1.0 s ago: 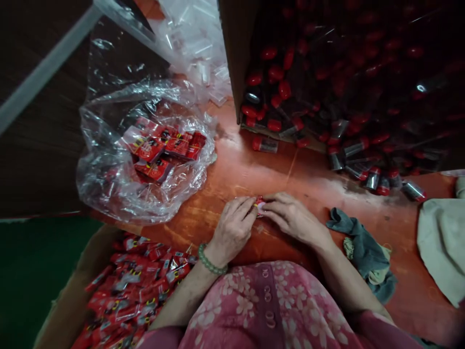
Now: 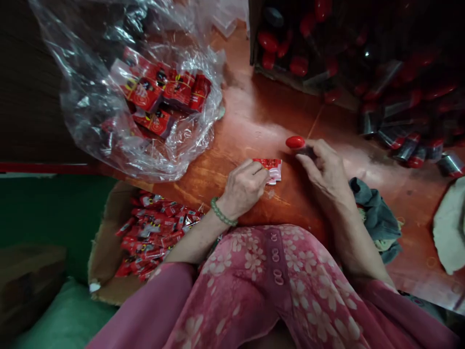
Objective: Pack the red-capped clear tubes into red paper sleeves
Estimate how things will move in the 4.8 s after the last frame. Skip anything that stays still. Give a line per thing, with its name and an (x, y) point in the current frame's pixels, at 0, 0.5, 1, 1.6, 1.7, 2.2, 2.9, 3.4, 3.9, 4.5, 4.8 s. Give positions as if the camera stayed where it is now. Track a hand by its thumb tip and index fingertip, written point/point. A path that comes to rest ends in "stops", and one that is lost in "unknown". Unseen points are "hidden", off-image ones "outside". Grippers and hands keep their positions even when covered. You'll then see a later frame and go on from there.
red-capped clear tube: (300, 146) (286, 165) (299, 183) (287, 187) (286, 188) (282, 187) (278, 171) (272, 166) (274, 161) (261, 164) (177, 210)
red paper sleeve: (269, 169) (267, 173) (272, 179) (278, 188) (278, 189) (276, 188) (257, 159) (255, 147) (272, 158) (266, 165) (175, 210)
left hand: (273, 174)/(266, 179) (268, 169)/(268, 172) (278, 183)/(270, 184) (281, 191)/(277, 190) (279, 192)/(279, 187) (281, 192)/(283, 185) (267, 170)/(270, 173) (265, 163)/(265, 161) (278, 168)/(283, 172) (271, 176)/(278, 185) (191, 222)/(193, 211)
right hand: (296, 155)/(291, 145) (289, 172)/(283, 162) (303, 190)/(290, 178) (300, 192)/(284, 186) (299, 191)/(286, 188) (292, 190)/(282, 188) (278, 178)/(273, 168) (273, 178)/(276, 163) (274, 178)/(283, 158) (262, 191)/(274, 175) (272, 193)/(270, 173)

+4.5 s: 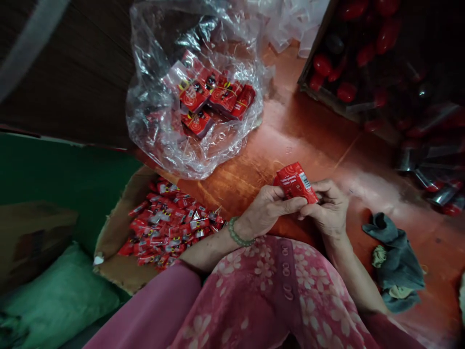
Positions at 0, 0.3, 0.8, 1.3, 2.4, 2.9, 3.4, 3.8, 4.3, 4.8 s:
red-capped clear tube: (299, 188) (200, 211) hidden hidden hidden hidden hidden hidden hidden hidden
red paper sleeve: (296, 184) (197, 209) hidden hidden hidden hidden hidden hidden hidden hidden
red-capped clear tube: hidden hidden hidden hidden (361, 183) (328, 198) (352, 197) (324, 202) (318, 204) (320, 196)
red paper sleeve: hidden (288, 191) (288, 191) (293, 185) (300, 189) (294, 191) (295, 197) (293, 198) (293, 201) (300, 205)
left hand: (306, 201)/(306, 208) (210, 224)/(213, 214) (249, 216)/(254, 197) (284, 195)/(291, 194) (301, 200)/(294, 197) (298, 203)/(293, 199) (300, 208)/(294, 202) (298, 206)/(294, 202) (299, 209)/(299, 206) (312, 203)/(303, 214)
right hand: (293, 214)/(304, 198) (296, 214)/(297, 193) (293, 205)/(288, 198) (311, 185)/(303, 184) (355, 190)/(378, 166) (323, 208)/(333, 192) (344, 207)/(349, 184) (320, 212)/(332, 197) (315, 214)/(321, 197) (316, 198)/(321, 185)

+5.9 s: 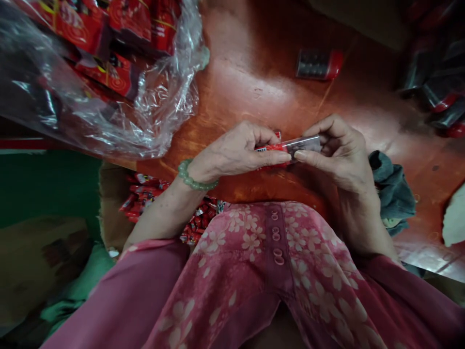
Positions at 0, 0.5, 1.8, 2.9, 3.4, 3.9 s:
red-capped clear tube: (298, 146) (308, 128) (278, 125) hidden hidden hidden
red paper sleeve: (271, 151) (274, 126) (258, 120) hidden hidden hidden
red-capped clear tube: (319, 65) (319, 65) (319, 65) (319, 65) (319, 65) (314, 76)
right hand: (293, 157)/(307, 141) (303, 132)/(315, 118) (272, 142)/(290, 126) (275, 161)/(267, 155) (294, 118)/(284, 108) (303, 93)/(301, 51)

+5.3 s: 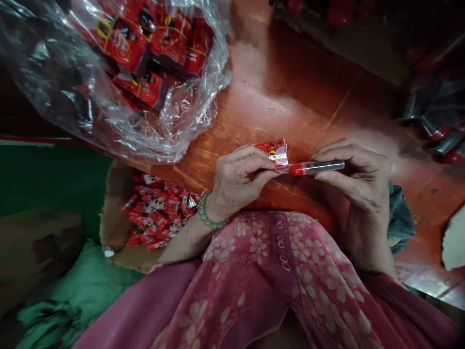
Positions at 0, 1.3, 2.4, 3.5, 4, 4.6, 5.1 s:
red-capped clear tube: (317, 168) (296, 162) (281, 153) (279, 193) (194, 209) hidden hidden
red paper sleeve: (276, 168) (270, 170) (252, 135) (269, 178) (189, 201) hidden hidden
left hand: (281, 170)/(277, 171) (287, 180)/(286, 172) (258, 145)/(272, 159) (272, 191)/(291, 183) (199, 211)/(219, 198) (275, 186)/(282, 165) (278, 167)/(277, 170)
right hand: (310, 177)/(312, 164) (287, 169)/(289, 162) (280, 161)/(274, 157) (275, 207)/(277, 184) (259, 215)/(253, 202) (282, 172)/(273, 163) (367, 101)/(366, 98)

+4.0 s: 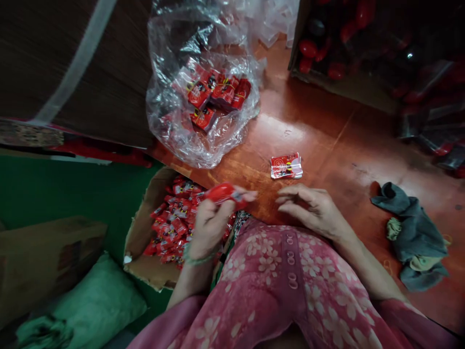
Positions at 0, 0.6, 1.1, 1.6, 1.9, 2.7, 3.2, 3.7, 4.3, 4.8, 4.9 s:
red-capped clear tube: hidden hidden hidden hidden (371, 113) (315, 161) (338, 168) (323, 183) (320, 181) (317, 178) (314, 178)
red paper sleeve: (286, 166) (286, 166) (288, 163) (289, 164) (289, 164) (292, 172) (297, 172) (296, 181) (292, 187) (289, 181) (287, 179)
left hand: (232, 199)/(245, 193) (292, 189)/(298, 171) (294, 174)/(293, 177) (289, 170)/(295, 167) (295, 171)/(290, 176) (296, 172)/(293, 179) (298, 177)/(294, 174) (304, 187)/(300, 183) (301, 194)/(300, 189) (305, 187)/(307, 177) (305, 192)/(305, 172)
right hand: (278, 208)/(273, 198) (297, 180)/(290, 173) (366, 122)/(365, 121) (385, 97)/(387, 89) (354, 122)/(355, 117) (313, 164)/(318, 155) (340, 174)/(349, 163) (326, 190)/(322, 181) (317, 188)/(312, 181) (315, 185)/(316, 178) (315, 184)/(318, 177)

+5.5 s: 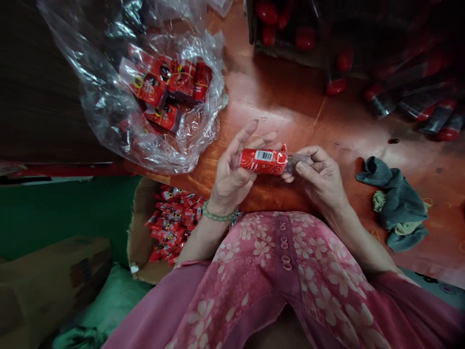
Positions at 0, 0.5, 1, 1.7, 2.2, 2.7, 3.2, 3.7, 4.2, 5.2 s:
red-capped clear tube: (294, 163) (281, 160) (280, 161) (162, 217) hidden hidden hidden hidden hidden hidden
red paper sleeve: (263, 161) (254, 140) (263, 150) (158, 218) hidden hidden hidden hidden hidden hidden
red-capped clear tube: hidden hidden hidden hidden hidden hidden (353, 60) (320, 127) (301, 177) (293, 184)
red paper sleeve: hidden hidden hidden (272, 158) (272, 158) (277, 157) (281, 157) (275, 157) (277, 176) (280, 184)
left hand: (264, 176)/(267, 126) (271, 158)/(277, 161) (274, 154)/(288, 154) (178, 223)/(170, 212) (271, 181)/(272, 159) (276, 162)/(274, 169) (280, 160)/(281, 163) (281, 165)/(273, 166) (287, 182)/(284, 182) (288, 190)/(287, 185)
right hand: (294, 166)/(298, 157) (276, 169)/(280, 166) (274, 175)/(284, 159) (274, 183)/(277, 173) (281, 172)/(278, 166) (330, 91)/(333, 88) (328, 76)/(339, 52) (318, 130)/(312, 125) (293, 185)/(281, 179) (291, 188)/(279, 186)

